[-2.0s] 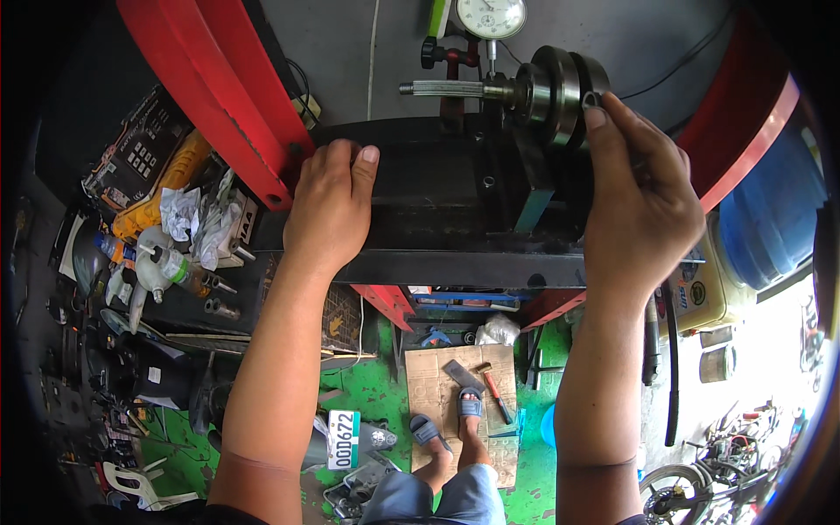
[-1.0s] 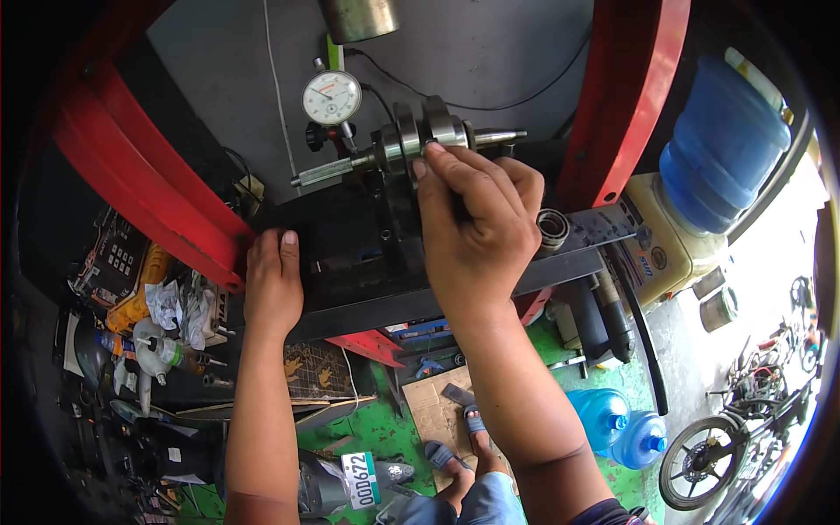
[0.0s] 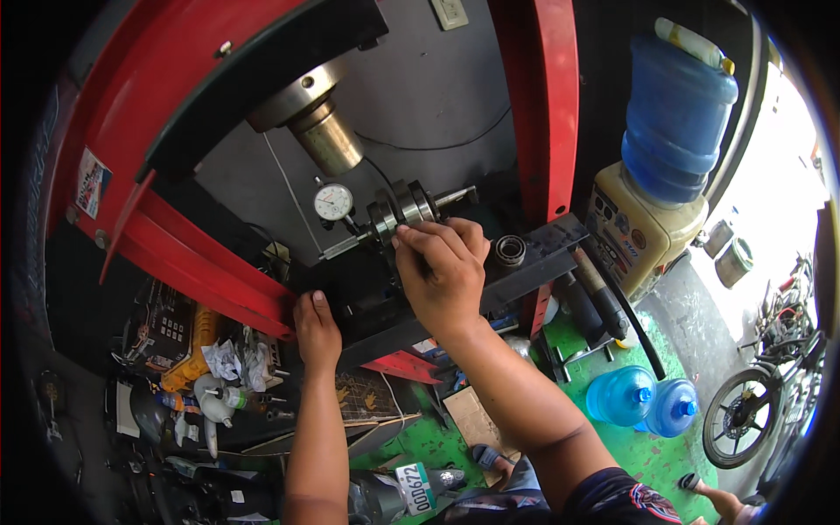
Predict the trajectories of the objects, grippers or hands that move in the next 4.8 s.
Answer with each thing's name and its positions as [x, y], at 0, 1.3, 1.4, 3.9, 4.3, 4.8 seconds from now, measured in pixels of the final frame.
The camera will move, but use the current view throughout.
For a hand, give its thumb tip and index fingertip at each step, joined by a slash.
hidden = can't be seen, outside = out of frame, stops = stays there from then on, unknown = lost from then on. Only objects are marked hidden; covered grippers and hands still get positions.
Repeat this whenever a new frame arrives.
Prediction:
right hand: [399, 245]/[404, 236] [413, 226]/[414, 221] [413, 224]/[414, 218] [413, 238]/[407, 228] stops

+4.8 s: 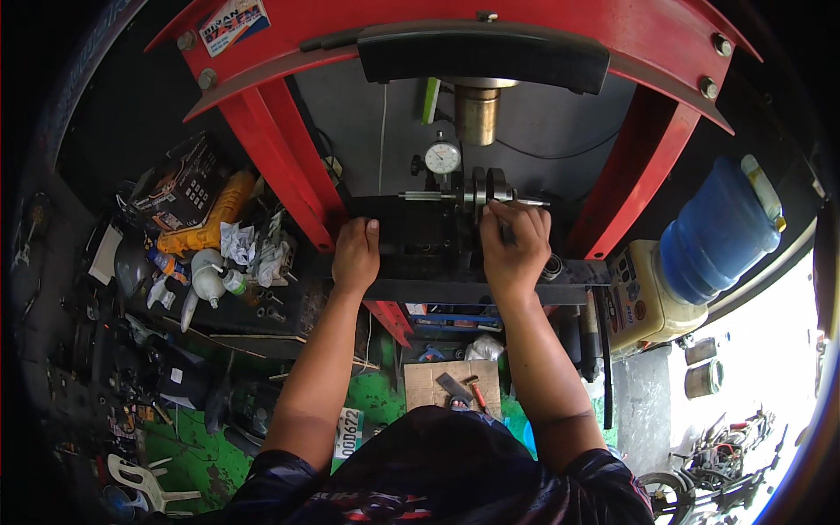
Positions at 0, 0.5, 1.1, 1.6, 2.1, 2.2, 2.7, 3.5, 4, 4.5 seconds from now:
steel crankshaft with connecting rod: [487, 192] [489, 193] [485, 194] [473, 197] [475, 218] [462, 237] [357, 366] [290, 446] [273, 456] [267, 492]
left hand: [375, 222]/[371, 225] [377, 221]/[373, 226] [376, 219]/[371, 225] [378, 217]/[373, 223] [383, 217]/[378, 222] [371, 226]/[366, 223] [329, 345]/[381, 331] [259, 443]/[280, 415] [241, 452]/[263, 428] [241, 507]/[249, 477]
right hand: [490, 213]/[496, 207] [492, 209]/[499, 205] [493, 207]/[496, 191] [491, 178]/[496, 174] [519, 126]/[519, 178] [513, 132]/[515, 192] [349, 401]/[370, 403] [300, 456]/[314, 424] [271, 438]/[288, 418] [280, 219]/[288, 213]

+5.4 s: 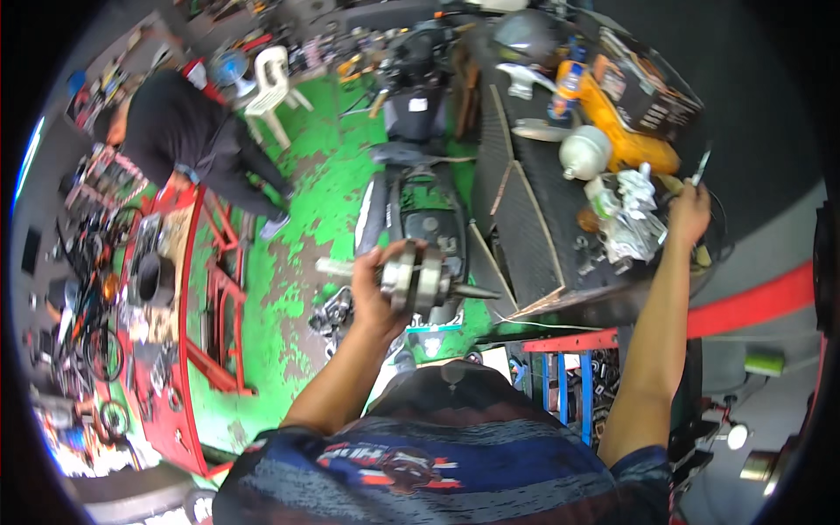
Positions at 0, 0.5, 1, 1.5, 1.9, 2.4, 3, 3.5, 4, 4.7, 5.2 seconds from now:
steel crankshaft with connecting rod: [417, 280] [417, 281] [398, 297] [390, 305] [388, 307] [389, 316] [387, 318] [387, 323] [388, 321] [392, 319] [405, 325]
steel vernier caliper: [700, 171] [457, 242] [433, 260] [427, 268] [425, 270] [426, 282] [425, 287] [427, 295] [426, 293] [430, 296] [464, 288]
left hand: [371, 246]/[421, 242] [361, 242]/[418, 239] [343, 266]/[400, 244] [342, 279]/[399, 251] [342, 284]/[397, 253] [342, 300]/[391, 254] [339, 303]/[389, 261] [342, 317]/[389, 266] [342, 315]/[389, 265] [346, 316]/[396, 266] [362, 302]/[417, 276]
right hand: [690, 184]/[692, 184] [479, 279]/[476, 231] [466, 289]/[460, 245] [467, 300]/[452, 251] [474, 296]/[450, 252] [469, 309]/[450, 259] [464, 317]/[453, 265] [472, 319]/[448, 268] [468, 318]/[448, 267] [461, 332]/[455, 274] [498, 306]/[492, 255]

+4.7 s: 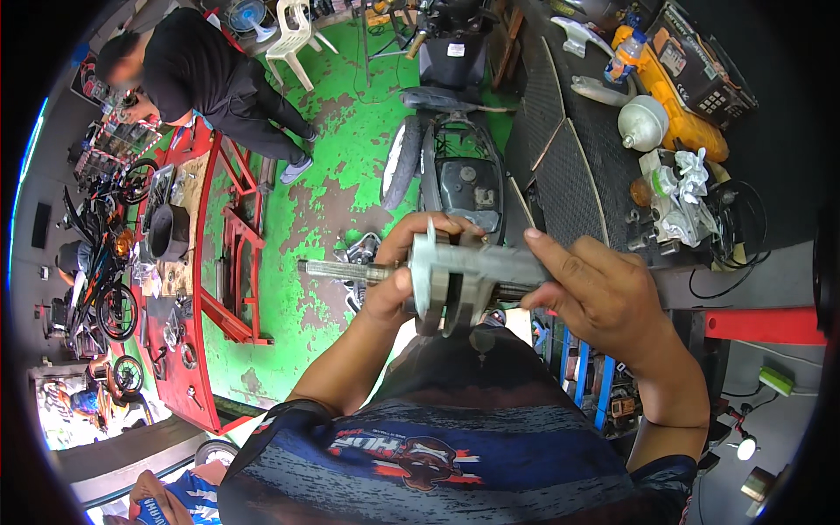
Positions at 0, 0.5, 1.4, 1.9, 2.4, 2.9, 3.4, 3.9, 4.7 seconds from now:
steel crankshaft with connecting rod: [453, 289] [461, 293] [460, 298] [455, 306] [451, 310] [450, 309] [452, 307] [461, 278] [493, 243]
steel vernier caliper: [499, 264] [542, 259] [510, 264] [499, 278] [496, 278] [494, 275] [497, 275] [540, 222] [544, 183]
left hand: [401, 286]/[457, 223] [416, 265]/[474, 235] [410, 280]/[465, 232] [400, 302]/[457, 242] [395, 307]/[451, 242] [397, 307]/[450, 240] [399, 301]/[452, 240] [416, 224]/[472, 222] [460, 182]/[506, 172]
right hand: [529, 308]/[533, 242] [576, 284]/[580, 226] [549, 304]/[548, 249] [537, 318]/[538, 256] [532, 318]/[533, 254] [533, 314]/[530, 248] [534, 313]/[535, 250] [531, 259]/[557, 252] [554, 204]/[504, 233]

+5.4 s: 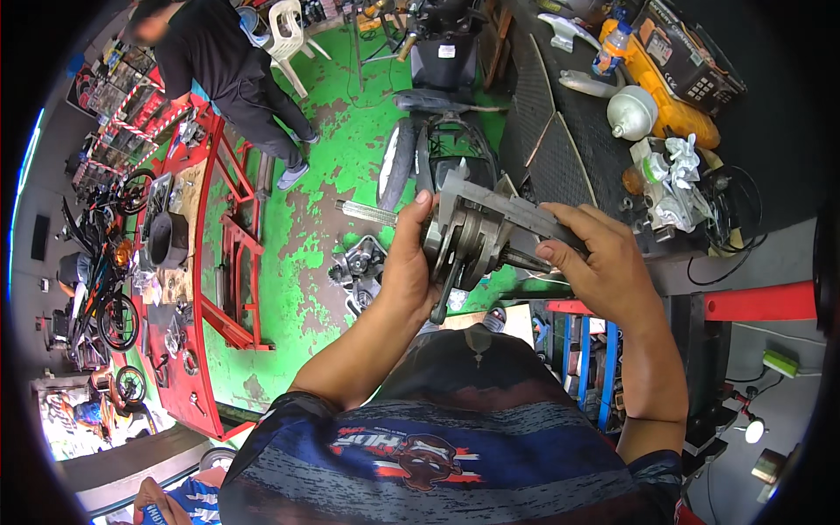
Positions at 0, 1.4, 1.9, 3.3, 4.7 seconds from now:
steel crankshaft with connecting rod: [466, 245] [466, 258] [463, 260] [463, 273] [433, 250]
steel vernier caliper: [520, 215] [514, 229] [512, 233] [508, 249] [652, 190]
left hand: [421, 190]/[464, 194] [421, 217]/[456, 193] [417, 222]/[453, 192] [408, 244]/[454, 200] [382, 211]/[424, 190]
right hand: [540, 250]/[550, 210] [540, 267]/[549, 213] [538, 273]/[547, 211] [537, 285]/[548, 227] [645, 211]/[651, 200]

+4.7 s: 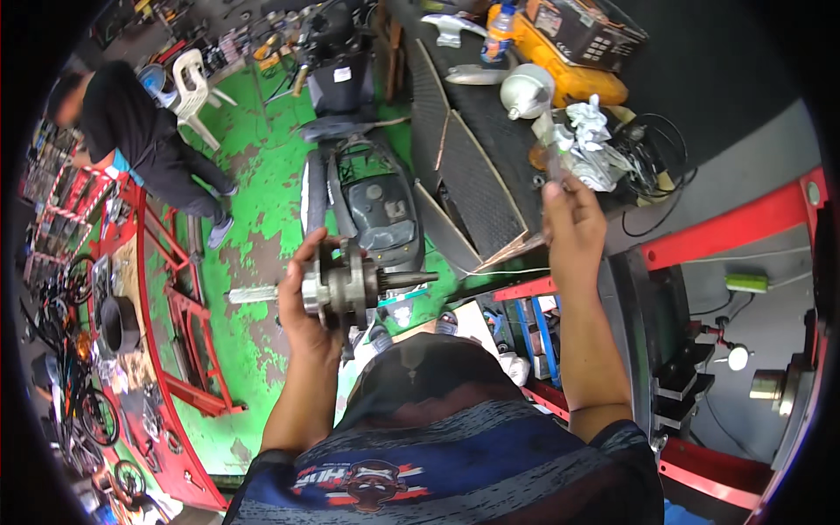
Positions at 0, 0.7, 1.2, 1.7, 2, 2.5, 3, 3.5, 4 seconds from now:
steel crankshaft with connecting rod: [341, 285] [334, 253] [313, 210] [230, 223] [269, 199] [266, 209] [261, 222] [284, 225] [302, 218]
steel vernier caliper: [554, 164] [587, 142] hidden hidden hidden hidden hidden hidden hidden
left hand: [283, 261]/[321, 228] [280, 246]/[296, 197] [268, 205]/[252, 178] [198, 202]/[231, 168] [193, 201]/[230, 157] [189, 207]/[228, 135] [202, 200]/[255, 124] [256, 176]/[289, 130] [277, 170]/[315, 129]
right hand: [550, 188]/[556, 174] [580, 146]/[586, 135] [419, 205]/[430, 160] [300, 244]/[338, 185] [317, 271]/[376, 232] [338, 385]/[350, 330] [324, 289]/[290, 191] [327, 260]/[294, 225] [323, 263]/[311, 192]

